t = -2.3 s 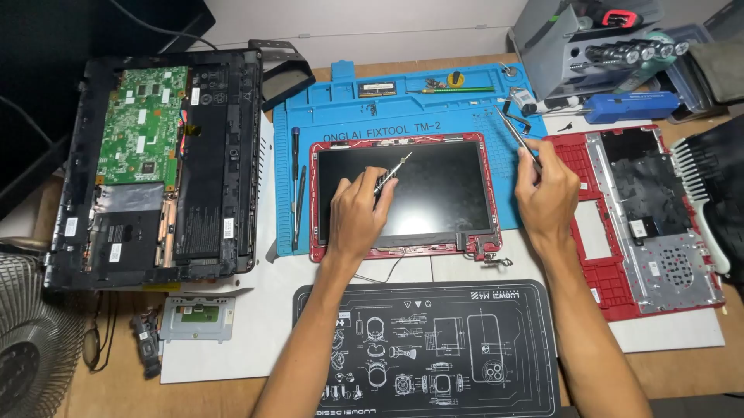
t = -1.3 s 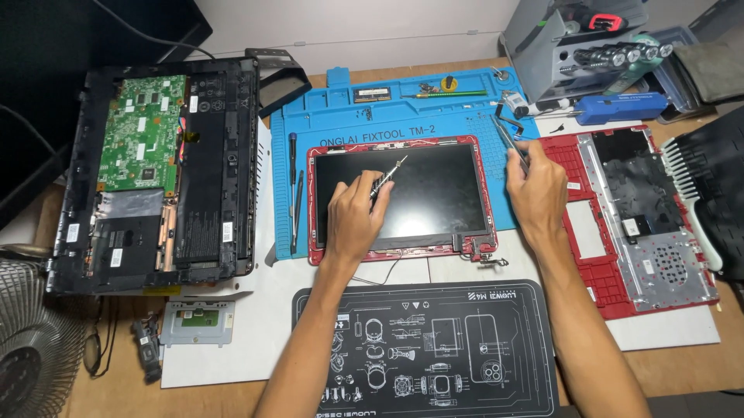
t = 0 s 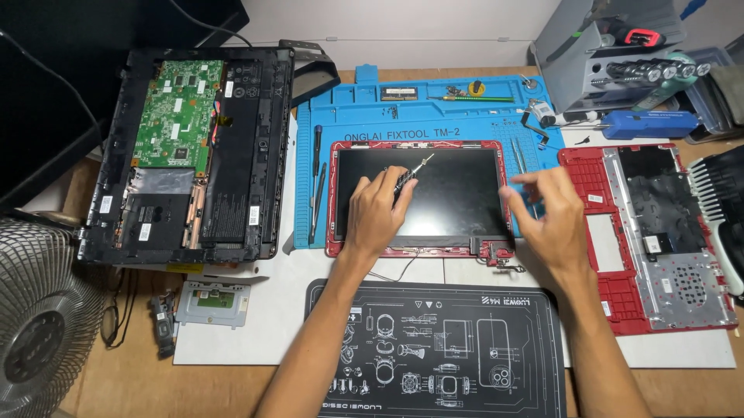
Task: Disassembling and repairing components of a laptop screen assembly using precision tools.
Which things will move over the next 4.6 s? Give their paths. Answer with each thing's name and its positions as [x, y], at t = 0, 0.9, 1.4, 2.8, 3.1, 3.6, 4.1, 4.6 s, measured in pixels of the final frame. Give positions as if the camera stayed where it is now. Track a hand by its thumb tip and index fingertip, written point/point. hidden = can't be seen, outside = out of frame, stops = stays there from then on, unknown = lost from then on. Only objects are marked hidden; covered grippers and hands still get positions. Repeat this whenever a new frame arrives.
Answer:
black precision screwdriver: [410, 175] [413, 180] [414, 178] [473, 213] [469, 210] [525, 196] [525, 199] [519, 207]
red-framed laptop screen assembly: [420, 199] [417, 197] [402, 187] stops
left hand: [416, 183]/[408, 178] [422, 186]/[413, 179] [421, 186]/[412, 178] [460, 221]/[469, 209] [465, 221]/[466, 192] [454, 215]/[460, 197] [448, 219]/[459, 211] [448, 222]/[460, 230]
right hand: [504, 191]/[514, 183] [493, 268]/[496, 269] [475, 257]/[479, 259] [474, 212]/[470, 201] [488, 207]/[482, 194] [512, 203]/[518, 188] [510, 207]/[519, 191] [508, 215]/[540, 189]

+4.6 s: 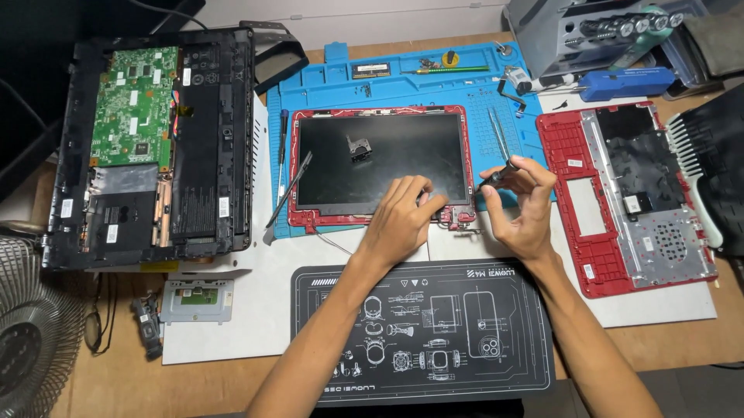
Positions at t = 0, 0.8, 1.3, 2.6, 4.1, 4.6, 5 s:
right hand: [486, 187]/[515, 157] [475, 195]/[501, 173] [481, 187]/[505, 161] [479, 188]/[502, 166] [482, 186]/[502, 159] [489, 181]/[502, 159] [478, 186]/[489, 170]

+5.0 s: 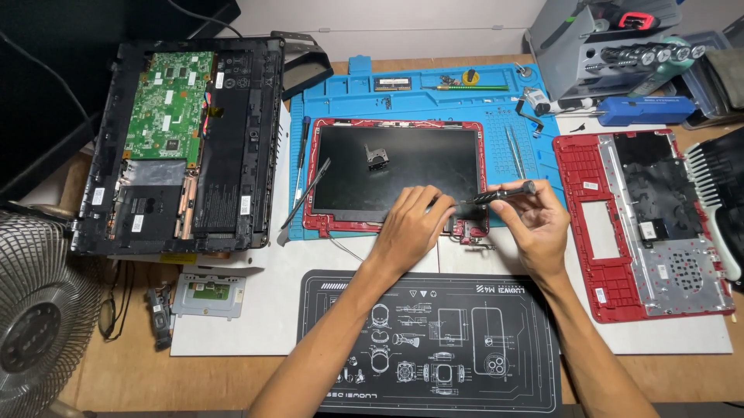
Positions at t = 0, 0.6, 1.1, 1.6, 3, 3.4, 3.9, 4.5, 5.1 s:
black precision screwdriver: [501, 194] [519, 190] [501, 199] [491, 205] [488, 216] stops
left hand: [451, 210]/[449, 206] [422, 191]/[422, 190] [409, 191]/[418, 183] [419, 189]/[423, 182] [444, 205]/[446, 200] [446, 208]/[448, 202] [447, 208]/[449, 203] stops
right hand: [494, 202]/[505, 186] [510, 197]/[545, 166] [496, 206]/[526, 184] [483, 214]/[508, 194] [490, 211]/[504, 210] [483, 215]/[502, 212] stops

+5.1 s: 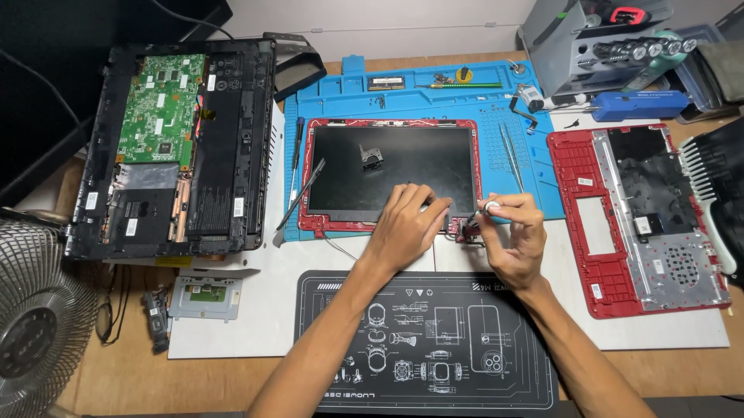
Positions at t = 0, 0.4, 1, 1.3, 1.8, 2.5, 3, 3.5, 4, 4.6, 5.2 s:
black precision screwdriver: [480, 216] [482, 213] [479, 215] [479, 214] [477, 212] [482, 209] [480, 207] [481, 206] [500, 201] [512, 194] [496, 199]
left hand: [444, 211]/[448, 206] [444, 211]/[448, 206] [444, 211]/[447, 206] [444, 211]/[448, 206] [445, 211]/[448, 206] [446, 212]/[447, 208] [453, 217]/[450, 208] [448, 209]/[444, 209] [433, 196]/[429, 197] [419, 193]/[430, 189] [429, 214]/[432, 210]
right hand: [479, 214]/[494, 210] [481, 213]/[494, 208] [476, 215]/[492, 210] [476, 214]/[491, 208] [467, 220]/[489, 205] [476, 217]/[499, 201] [474, 214]/[509, 206] [474, 214]/[512, 209] [488, 205]/[530, 201] [502, 199]/[547, 196] [488, 205]/[526, 196]

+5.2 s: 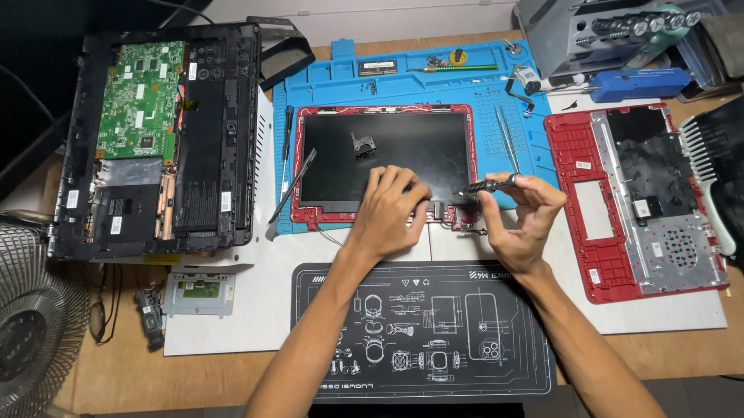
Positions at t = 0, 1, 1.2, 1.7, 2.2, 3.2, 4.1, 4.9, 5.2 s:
black precision screwdriver: [491, 186] [491, 185] [490, 185] [491, 185] [498, 184] [498, 187] [504, 195] stops
left hand: [423, 202]/[425, 199] [408, 185]/[405, 187] [403, 179]/[400, 180] [406, 170]/[406, 171] [421, 184]/[423, 180] [426, 190]/[429, 186] [432, 195]/[435, 192] [436, 205]/[445, 199] [439, 211]/[452, 214]
right hand: [482, 191]/[522, 181] [483, 192]/[521, 182] [483, 191]/[520, 182] [481, 192]/[521, 181] [486, 190]/[525, 179] [485, 192]/[521, 182] [496, 200]/[529, 188] stops

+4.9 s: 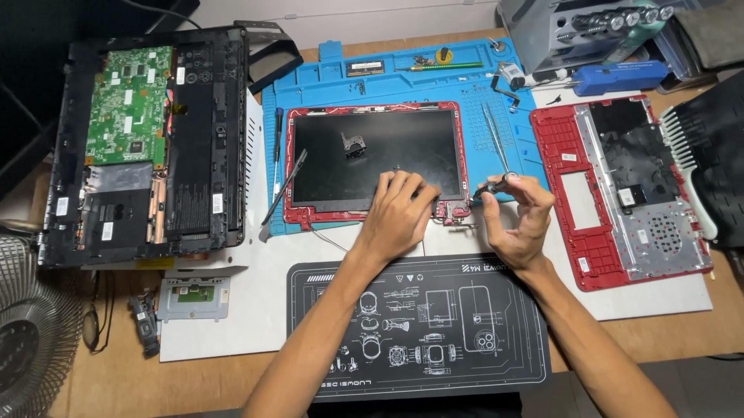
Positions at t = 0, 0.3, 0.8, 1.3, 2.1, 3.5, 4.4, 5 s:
left hand: [428, 200]/[436, 195] [431, 207]/[443, 209] [432, 214]/[445, 211] [432, 214]/[445, 212] [434, 219]/[447, 213] [448, 217]/[442, 215] stops
right hand: [485, 192]/[510, 180] [486, 196]/[508, 182] [482, 198]/[506, 185] [470, 204]/[493, 190] [475, 203]/[493, 188] [475, 201]/[496, 184] [467, 204]/[491, 185] [478, 203]/[517, 173]

